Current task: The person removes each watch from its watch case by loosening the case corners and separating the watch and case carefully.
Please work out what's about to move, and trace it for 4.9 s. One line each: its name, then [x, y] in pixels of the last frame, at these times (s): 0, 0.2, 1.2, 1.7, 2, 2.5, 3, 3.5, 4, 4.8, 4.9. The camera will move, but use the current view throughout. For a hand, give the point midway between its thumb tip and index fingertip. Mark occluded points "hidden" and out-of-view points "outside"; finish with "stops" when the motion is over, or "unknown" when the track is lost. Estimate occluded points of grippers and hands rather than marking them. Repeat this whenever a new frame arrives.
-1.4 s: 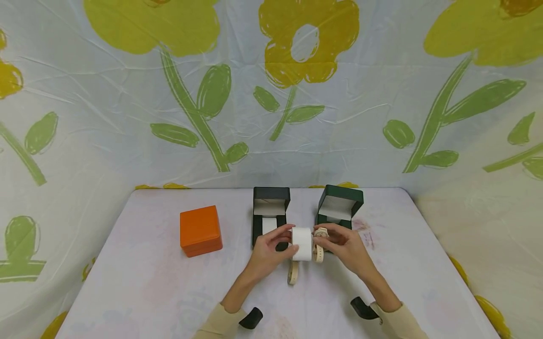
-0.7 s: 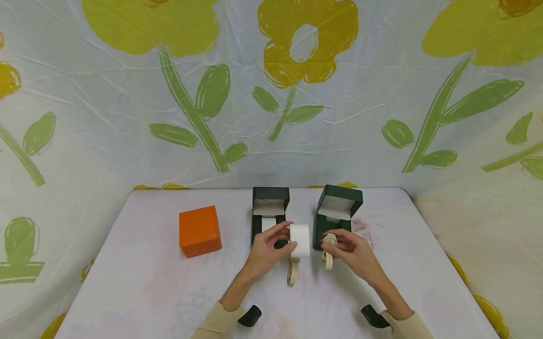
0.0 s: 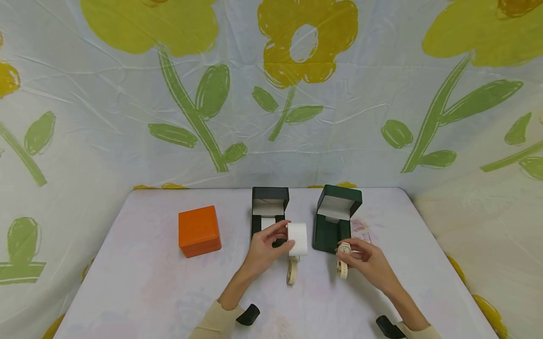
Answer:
cream watch with round face: [343, 259] [347, 259] [363, 263] [363, 267] [361, 266] [363, 268] stops
white watch cushion: [297, 239] [297, 239] [294, 240] [295, 241] [295, 240] [294, 240] [295, 240] [299, 239] [306, 236] [320, 233] [320, 233]
left hand: [300, 234] [300, 234] [298, 234] [298, 236] [298, 235] [297, 235] [298, 234] [303, 233] [309, 231] [322, 227] [324, 227]
right hand: [350, 251] [354, 252] [368, 255] [368, 257] [367, 257] [367, 256] [370, 253] [370, 246] [361, 238] [346, 227] [345, 226]

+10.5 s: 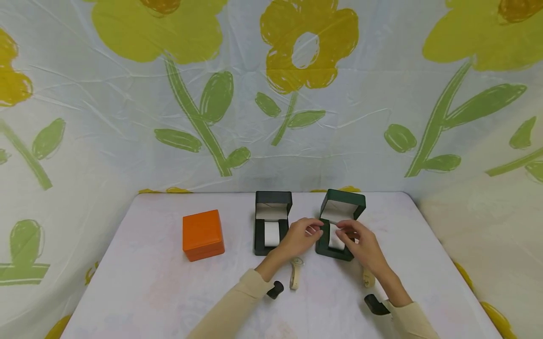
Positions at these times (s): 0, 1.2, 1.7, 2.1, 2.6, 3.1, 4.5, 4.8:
left hand: [332, 229] [309, 228] [298, 228] [290, 228] [271, 227] [259, 226] [219, 222] [209, 221]
right hand: [346, 229] [327, 228] [318, 227] [311, 226] [295, 226] [282, 224] [249, 221] [241, 221]

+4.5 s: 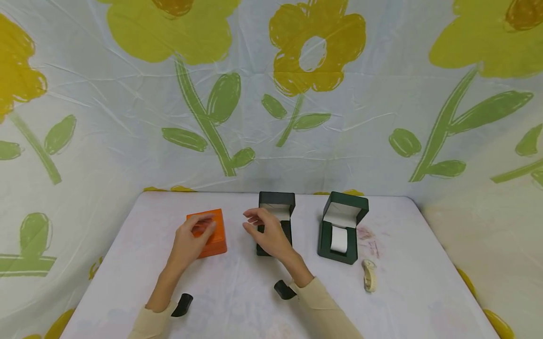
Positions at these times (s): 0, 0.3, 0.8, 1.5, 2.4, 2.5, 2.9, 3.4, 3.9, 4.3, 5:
left hand: [223, 222] [213, 220] [204, 221] [199, 227] [204, 237] [205, 237] stops
right hand: [253, 220] [245, 221] [236, 223] [227, 227] [224, 234] [225, 233] [226, 236] [226, 233] [223, 219] [223, 212] [226, 204]

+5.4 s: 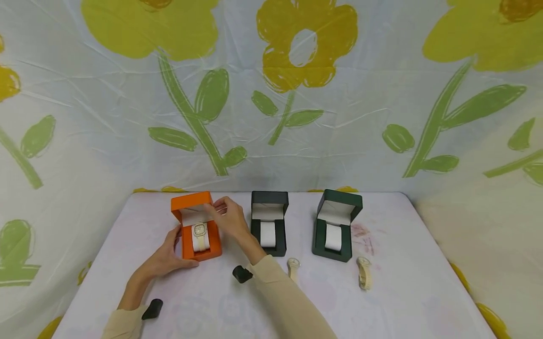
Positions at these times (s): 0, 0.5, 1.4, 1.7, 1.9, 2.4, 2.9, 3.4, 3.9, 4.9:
left hand: [197, 243] [195, 236] [194, 231] [197, 231] [198, 231] [202, 233] [205, 236] [204, 237] stops
right hand: [218, 207] [218, 212] [214, 223] [211, 226] [210, 228] [209, 231] [211, 232] [210, 233] [211, 233] [209, 238]

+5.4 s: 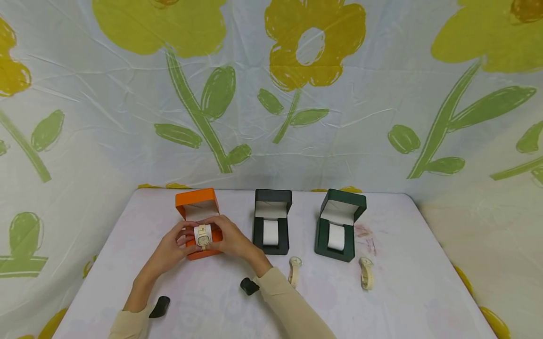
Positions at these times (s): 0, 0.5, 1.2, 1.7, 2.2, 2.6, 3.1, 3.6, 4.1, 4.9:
square-faced cream watch with white cushion: [203, 236] [202, 234] [203, 234] [205, 234] [212, 235] [217, 236] [224, 238] [230, 240] [236, 245] [238, 247]
left hand: [208, 237] [206, 234] [207, 233] [209, 235] [215, 235] [220, 236] [226, 238] [232, 241] [237, 244] [238, 245]
right hand: [213, 235] [214, 233] [214, 233] [218, 233] [224, 234] [229, 234] [236, 237] [243, 239] [239, 248] [241, 250]

